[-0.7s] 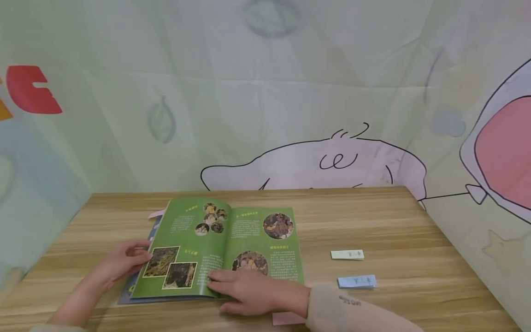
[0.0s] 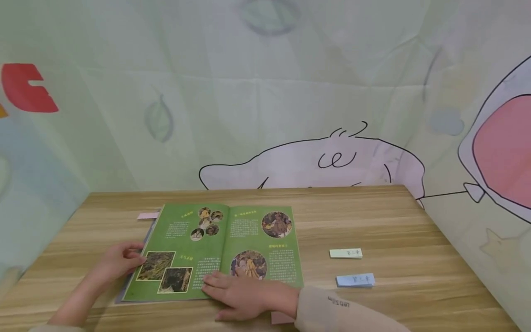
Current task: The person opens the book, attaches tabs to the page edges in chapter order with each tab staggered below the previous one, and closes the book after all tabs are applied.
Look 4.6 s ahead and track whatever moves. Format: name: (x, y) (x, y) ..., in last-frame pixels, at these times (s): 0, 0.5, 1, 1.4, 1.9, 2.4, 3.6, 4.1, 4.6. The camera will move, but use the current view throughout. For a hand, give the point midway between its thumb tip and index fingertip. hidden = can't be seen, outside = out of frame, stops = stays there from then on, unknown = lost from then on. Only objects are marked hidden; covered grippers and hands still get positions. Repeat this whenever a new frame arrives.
left hand: (136, 251) (194, 249) (215, 229) (218, 219) (219, 222) (233, 247) (240, 279) (236, 277) (231, 276)
right hand: (200, 299) (198, 298) (199, 299) (199, 298) (201, 286) (229, 263) (284, 247) (288, 247) (284, 249)

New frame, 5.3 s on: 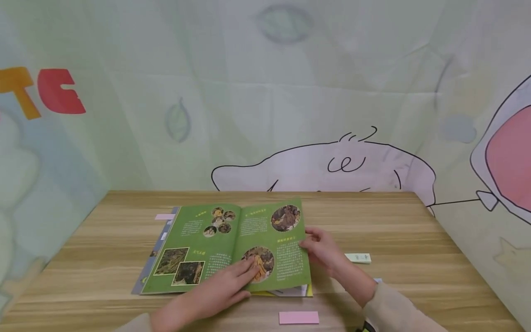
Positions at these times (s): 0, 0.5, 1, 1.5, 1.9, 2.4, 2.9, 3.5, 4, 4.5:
left hand: (246, 277) (247, 273) (249, 239) (249, 233) (234, 233) (200, 228) (174, 232) (157, 235) (156, 237) (169, 237)
right hand: (290, 236) (277, 231) (257, 235) (245, 239) (245, 241) (234, 254) (220, 274) (216, 285) stops

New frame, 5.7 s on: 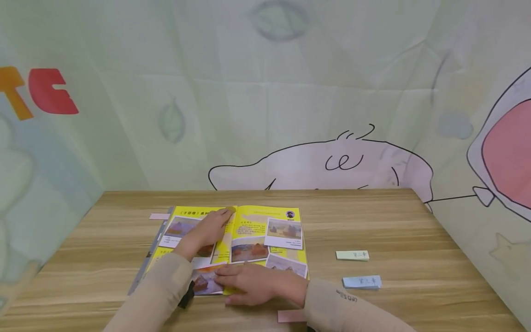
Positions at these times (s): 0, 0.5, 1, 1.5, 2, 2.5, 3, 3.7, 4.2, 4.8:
light green sticky tab pad: (353, 255) (353, 255) (353, 255) (353, 255) (353, 255) (353, 255) (350, 256) (344, 248) (336, 248) (326, 260)
left hand: (224, 215) (227, 216) (246, 226) (267, 236) (293, 250) (311, 251) (324, 251) (325, 249) (321, 249) (311, 262)
right hand: (211, 287) (214, 282) (242, 269) (275, 261) (308, 254) (335, 250) (340, 254) (334, 250) (328, 250) (319, 262)

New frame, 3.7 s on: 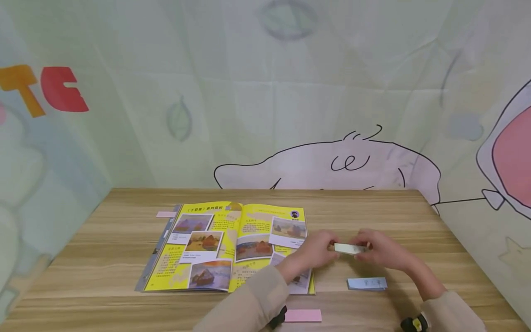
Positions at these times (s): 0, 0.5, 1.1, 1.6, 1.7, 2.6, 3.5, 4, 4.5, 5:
light green sticky tab pad: (350, 249) (344, 248) (335, 260) (332, 275) (331, 280) (326, 292) (315, 300) (314, 327) (308, 331) outside
light green chapter tab: hidden hidden hidden hidden hidden hidden (323, 297) (322, 272) (321, 256) (316, 241)
left hand: (329, 249) (326, 249) (316, 262) (310, 278) (309, 282) (306, 292) (299, 299) (295, 325) outside outside
right hand: (339, 250) (332, 250) (323, 262) (320, 274) (318, 277) (316, 289) (318, 292) (320, 269) (315, 253) (310, 238)

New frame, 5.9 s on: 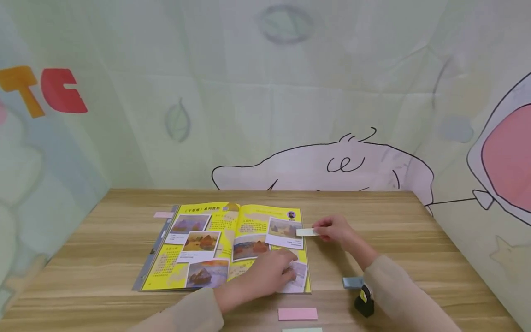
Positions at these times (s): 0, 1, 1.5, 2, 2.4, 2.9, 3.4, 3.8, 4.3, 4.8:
left hand: (286, 265) (290, 241) (294, 242) (297, 243) (296, 242) (290, 242) (264, 251) (258, 276) (257, 283) (256, 285)
right hand: (303, 228) (301, 229) (300, 230) (301, 230) (302, 230) (302, 229) (314, 231) (307, 244) (301, 252) (301, 254)

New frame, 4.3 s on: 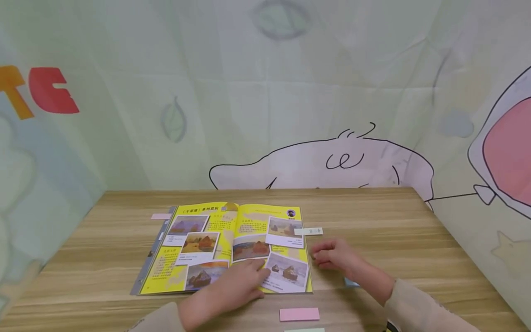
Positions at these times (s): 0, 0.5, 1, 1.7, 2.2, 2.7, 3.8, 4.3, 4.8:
left hand: (258, 284) (256, 286) (255, 285) (256, 281) (256, 284) (259, 282) (276, 233) (251, 230) (198, 228)
right hand: (302, 252) (301, 253) (301, 253) (298, 253) (296, 252) (294, 251) (271, 241) (257, 247) (235, 257)

